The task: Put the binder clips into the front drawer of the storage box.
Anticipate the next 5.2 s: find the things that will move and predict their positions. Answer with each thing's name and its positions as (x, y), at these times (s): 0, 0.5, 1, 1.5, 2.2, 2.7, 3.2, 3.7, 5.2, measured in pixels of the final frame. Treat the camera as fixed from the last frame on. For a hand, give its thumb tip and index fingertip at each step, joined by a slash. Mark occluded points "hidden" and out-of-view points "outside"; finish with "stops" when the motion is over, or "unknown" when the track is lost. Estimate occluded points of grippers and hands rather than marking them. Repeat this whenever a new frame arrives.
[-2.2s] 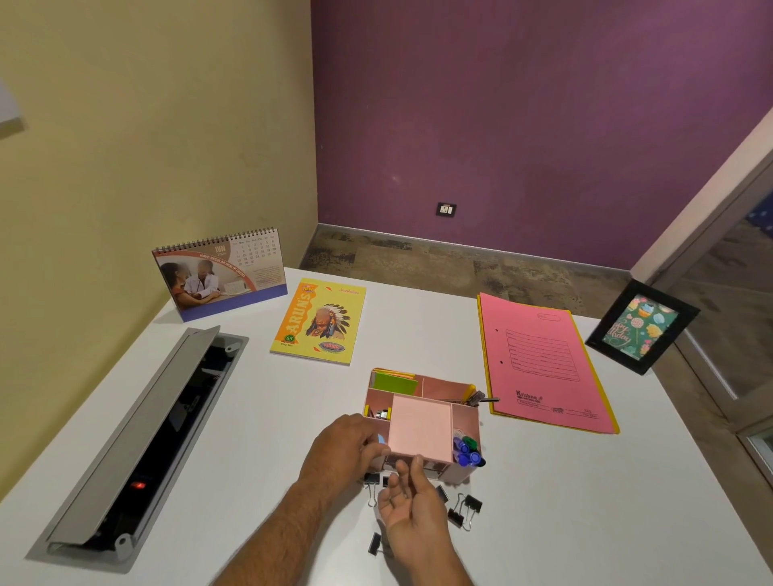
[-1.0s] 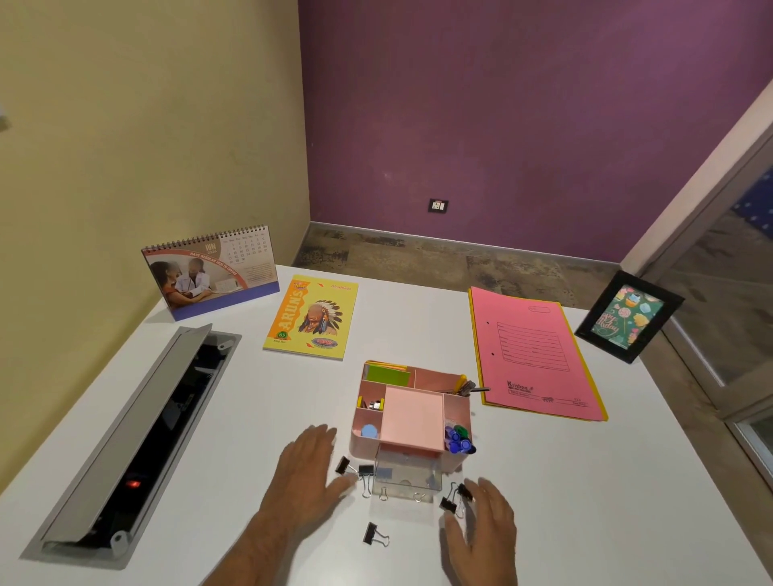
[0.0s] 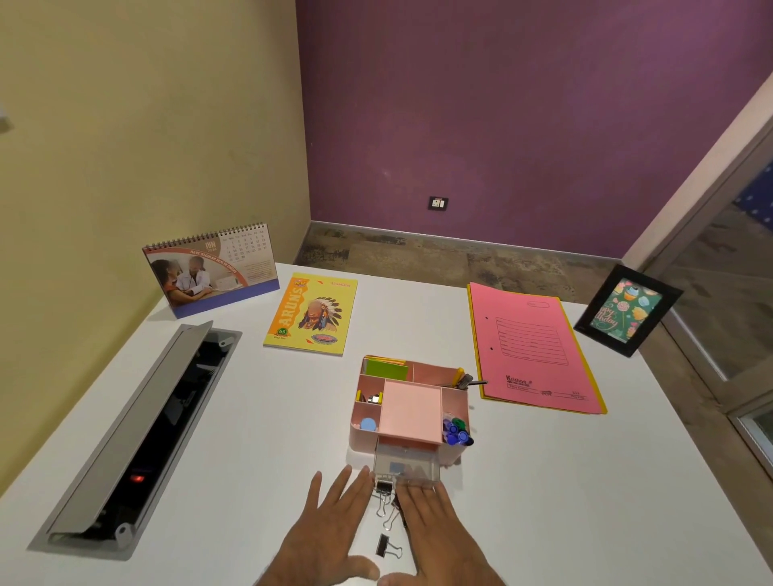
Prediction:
black binder clip: (362, 487) (367, 502) (372, 518) (371, 519) (368, 503) (362, 489) (377, 462) (411, 466) (411, 471)
black binder clip: (383, 487) (384, 501) (382, 528) (382, 529) (393, 508) (417, 460) (411, 457) (403, 453) (403, 453)
black binder clip: (396, 468) (395, 486) (393, 506) (395, 508) (395, 508) (395, 508) (395, 508) (398, 507) (403, 482)
left hand: (382, 573)/(365, 492) (382, 560)/(372, 479) (376, 559)/(369, 509) (376, 541)/(381, 518) (392, 525)/(379, 511) (370, 511)/(357, 500) (387, 472)/(374, 467) (396, 495)/(384, 492) (412, 498)/(401, 478)
right hand: (377, 568)/(402, 491) (386, 542)/(400, 498) (382, 578)/(397, 522) (417, 531)/(412, 511) (393, 522)/(391, 503) (420, 474)/(415, 465) (413, 462)/(403, 458) (421, 456)/(413, 447) (428, 484)/(414, 474)

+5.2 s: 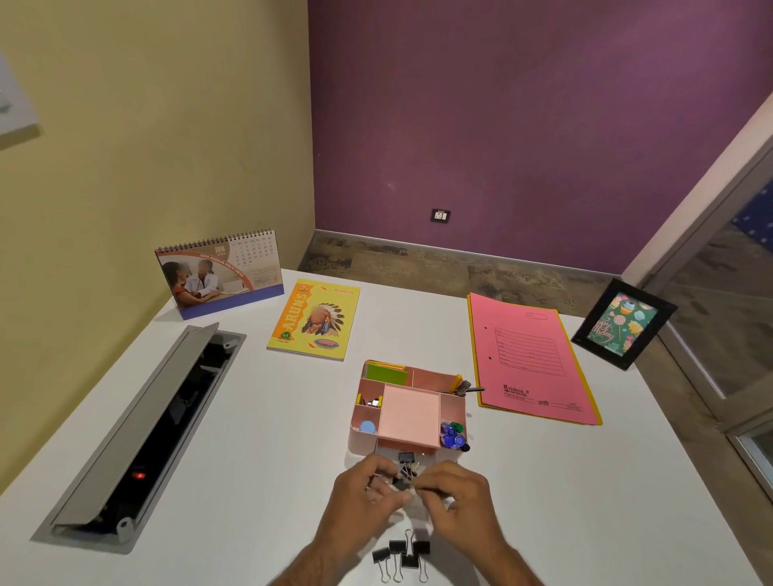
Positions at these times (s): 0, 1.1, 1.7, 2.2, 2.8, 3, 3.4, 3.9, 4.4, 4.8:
black binder clip: (382, 556) (377, 548) (385, 519) (401, 499) (395, 455) (393, 454) (387, 461) stops
black binder clip: (397, 546) (390, 533) (389, 522) (389, 522) (385, 519) (379, 521) (379, 532) (405, 490) (407, 464) (408, 465)
left hand: (409, 499)/(398, 479) (368, 582)/(376, 561) (379, 522)/(378, 521) (399, 498)/(409, 486) (363, 580)/(385, 551) outside/(367, 561) (394, 531)/(388, 511) (422, 522)/(398, 494) (412, 563)/(403, 537) (400, 574)/(387, 556)
right hand: (424, 486)/(411, 476) (411, 498)/(399, 483) (410, 499)/(405, 482) (414, 492)/(401, 486) (397, 474)/(387, 460) (400, 470)/(390, 462) (405, 484)/(397, 469) (417, 482)/(405, 477) (422, 508)/(407, 487) (420, 496)/(409, 489)

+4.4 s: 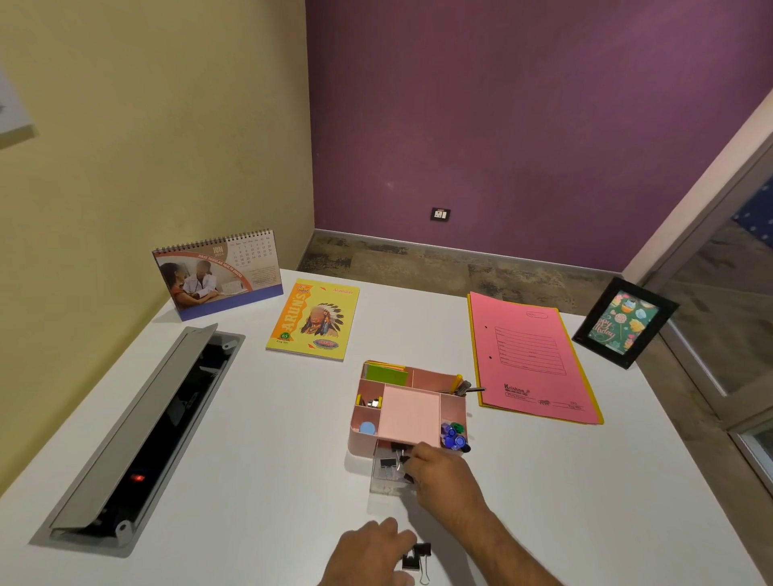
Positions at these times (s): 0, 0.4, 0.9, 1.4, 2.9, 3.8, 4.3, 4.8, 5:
black binder clip: (411, 562) (404, 560) (392, 542) (414, 526) (413, 497) (408, 471) stops
black binder clip: (422, 549) (422, 549) (422, 549) (422, 549) (422, 549) (418, 555) (403, 542) (401, 515) (393, 498)
left hand: (413, 566)/(404, 539) (401, 577)/(388, 558) (391, 536)/(392, 528) (395, 546)/(399, 527) (419, 514)/(410, 503) outside/(418, 564) (416, 550)/(412, 548) (407, 530)/(402, 519) (383, 503)/(374, 492)
right hand: (423, 509)/(407, 489) (421, 498)/(410, 491) (414, 482)/(406, 467) (425, 485)/(417, 475) (417, 503)/(411, 487) (421, 470)/(412, 466) (417, 481)/(406, 468) (417, 505)/(406, 500) (414, 490)/(404, 486)

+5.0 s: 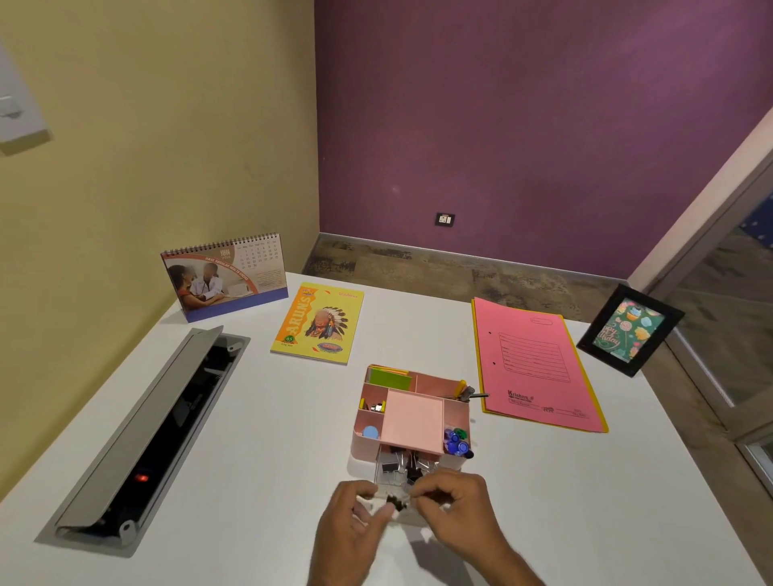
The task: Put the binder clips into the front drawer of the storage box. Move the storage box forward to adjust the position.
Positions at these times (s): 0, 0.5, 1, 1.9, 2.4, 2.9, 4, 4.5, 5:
pink storage box: (413, 419) (413, 419) (413, 419) (413, 419) (413, 419) (413, 415) (423, 309) stops
clear plastic drawer: (406, 475) (406, 475) (404, 473) (407, 456) (407, 454) (409, 450) (421, 333) stops
black binder clip: (396, 503) (397, 457) (399, 457) hidden hidden hidden hidden hidden hidden
left hand: (386, 508)/(376, 497) (342, 537)/(319, 475) (340, 539)/(319, 478) (342, 540)/(319, 479) (358, 436)/(346, 418) (358, 424)/(362, 405) (381, 312)/(387, 305) (384, 311)/(389, 308) (387, 336)/(373, 332)
right hand: (416, 495)/(407, 490) (403, 485)/(394, 479) (408, 529)/(388, 504) (407, 491)/(404, 464) (483, 456)/(479, 445) (471, 437)/(461, 428) (466, 320)/(457, 317) (466, 325)/(458, 321) (477, 355)/(462, 369)

